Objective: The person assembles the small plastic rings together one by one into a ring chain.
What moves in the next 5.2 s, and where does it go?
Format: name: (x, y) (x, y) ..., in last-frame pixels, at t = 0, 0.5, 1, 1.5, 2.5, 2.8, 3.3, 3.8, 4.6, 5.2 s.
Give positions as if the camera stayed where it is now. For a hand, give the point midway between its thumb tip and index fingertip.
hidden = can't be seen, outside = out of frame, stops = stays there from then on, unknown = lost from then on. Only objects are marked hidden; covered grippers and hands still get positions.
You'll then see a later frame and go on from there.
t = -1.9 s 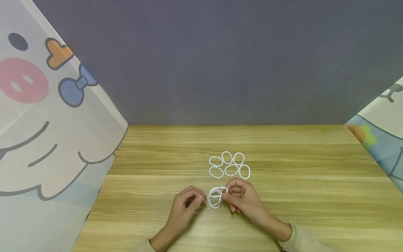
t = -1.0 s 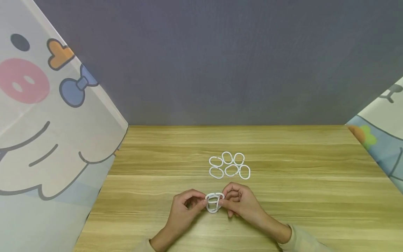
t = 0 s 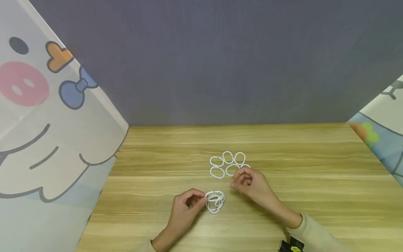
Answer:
white plastic ring: (246, 169) (246, 169) (246, 169) (246, 172) (246, 173) (244, 172) (237, 172) (232, 178) (222, 191) (221, 195)
right hand: (233, 186) (240, 177) (245, 174) (246, 175) (246, 177) (244, 175) (238, 175) (231, 182) (221, 196) (220, 199)

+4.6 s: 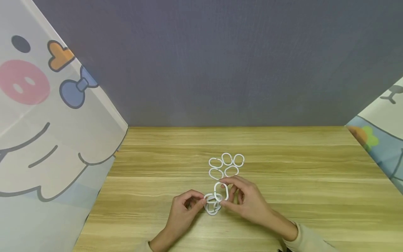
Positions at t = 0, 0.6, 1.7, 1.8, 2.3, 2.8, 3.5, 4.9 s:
right hand: (220, 197) (219, 200) (221, 200) (222, 199) (223, 195) (225, 188) (230, 189) (221, 208)

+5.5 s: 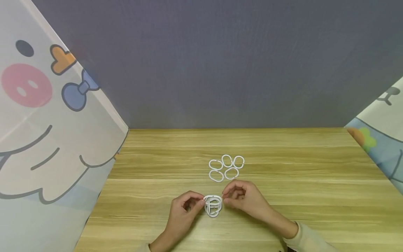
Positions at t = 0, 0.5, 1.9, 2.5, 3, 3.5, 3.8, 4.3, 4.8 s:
white plastic ring: (232, 173) (232, 173) (235, 176) (236, 177) (237, 182) (238, 183) (237, 182) (237, 180) (235, 179)
right hand: (224, 203) (232, 186) (238, 182) (239, 178) (240, 182) (240, 182) (239, 180) (239, 178) (236, 176)

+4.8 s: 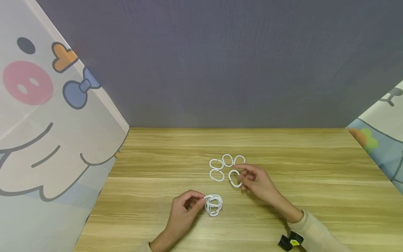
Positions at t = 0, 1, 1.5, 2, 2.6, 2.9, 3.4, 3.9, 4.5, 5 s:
white plastic ring: (236, 178) (226, 187) (222, 194) (221, 197) (226, 195) (227, 194) (227, 193) (227, 189) (224, 191) (218, 197)
right hand: (236, 176) (228, 188) (224, 195) (223, 198) (227, 193) (227, 192) (230, 191) (232, 188) (230, 192) (223, 201)

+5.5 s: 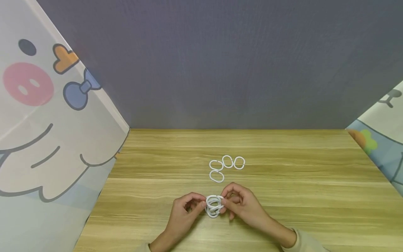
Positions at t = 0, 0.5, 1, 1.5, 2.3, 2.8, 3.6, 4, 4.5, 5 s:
white plastic ring: (239, 163) (239, 163) (239, 163) (239, 163) (239, 163) (239, 163) (244, 163) (245, 166) (246, 172) (246, 176)
right hand: (221, 205) (220, 206) (225, 196) (233, 184) (239, 163) (238, 163) (242, 167) (242, 165) (245, 168) (245, 173)

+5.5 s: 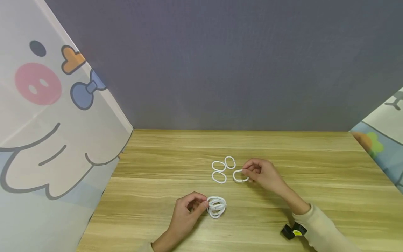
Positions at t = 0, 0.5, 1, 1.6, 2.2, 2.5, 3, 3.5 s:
white plastic ring: (241, 176) (236, 175) (233, 179) (228, 188) (223, 193) (222, 194) (221, 194) (224, 189)
right hand: (244, 174) (241, 177) (239, 184) (234, 196) (229, 202) stops

